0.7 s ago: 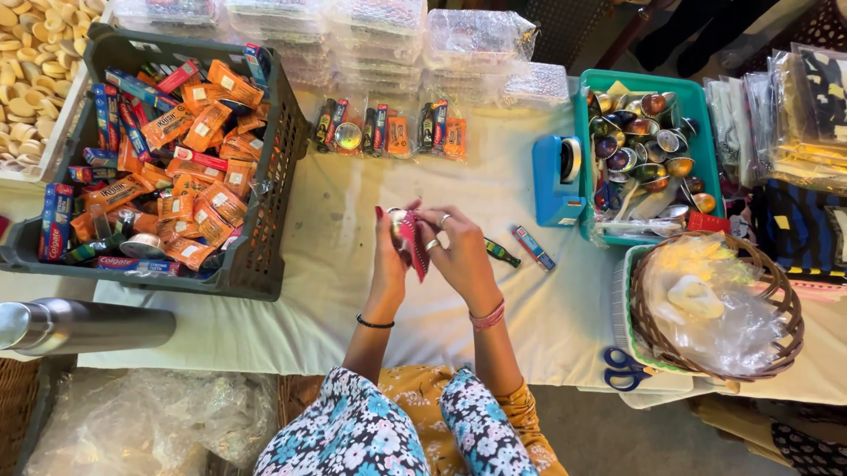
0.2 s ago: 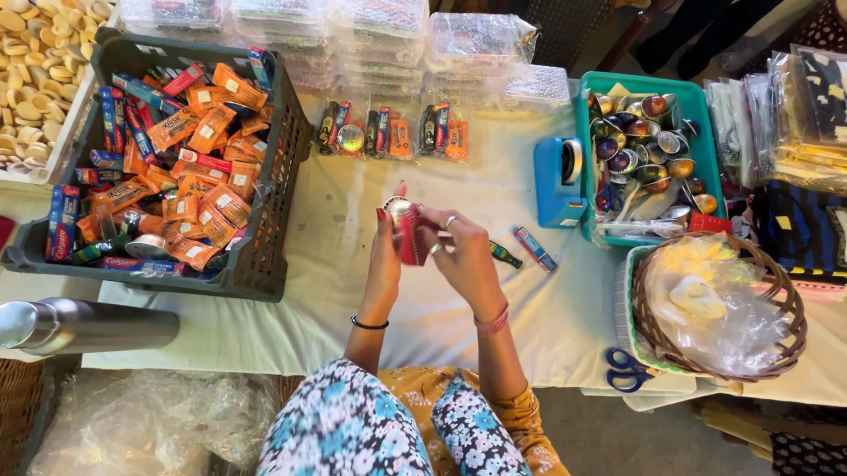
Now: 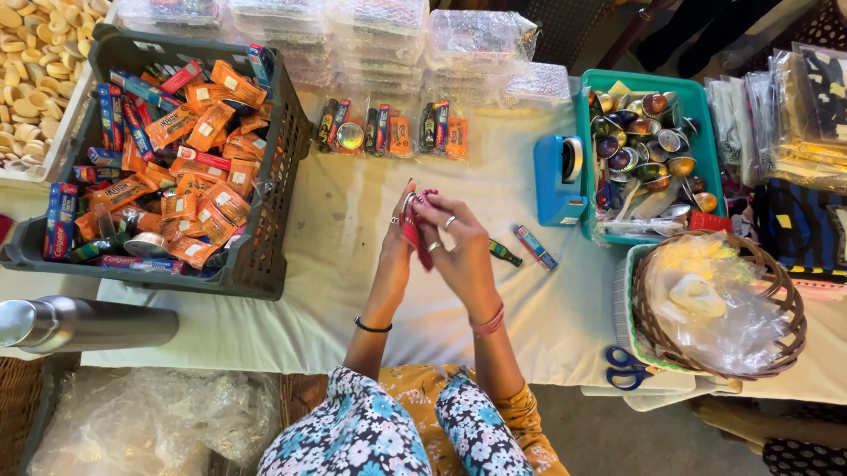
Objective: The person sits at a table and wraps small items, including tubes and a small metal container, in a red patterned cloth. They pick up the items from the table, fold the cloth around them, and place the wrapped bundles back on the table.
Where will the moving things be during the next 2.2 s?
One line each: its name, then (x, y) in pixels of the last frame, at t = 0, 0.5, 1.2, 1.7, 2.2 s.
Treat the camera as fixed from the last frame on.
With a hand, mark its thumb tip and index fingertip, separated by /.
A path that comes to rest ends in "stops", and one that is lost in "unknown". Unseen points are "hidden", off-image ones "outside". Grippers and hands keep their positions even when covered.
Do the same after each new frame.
red patterned cloth: (418, 233) (437, 213) (433, 208) (433, 219) (428, 226)
left hand: (397, 214)/(407, 186) (413, 226)/(423, 195) (419, 221)/(417, 192) (432, 239)/(418, 204) (426, 231)/(401, 198)
right hand: (426, 228)/(418, 202) (446, 212)/(441, 200) (434, 212)/(430, 200) stops

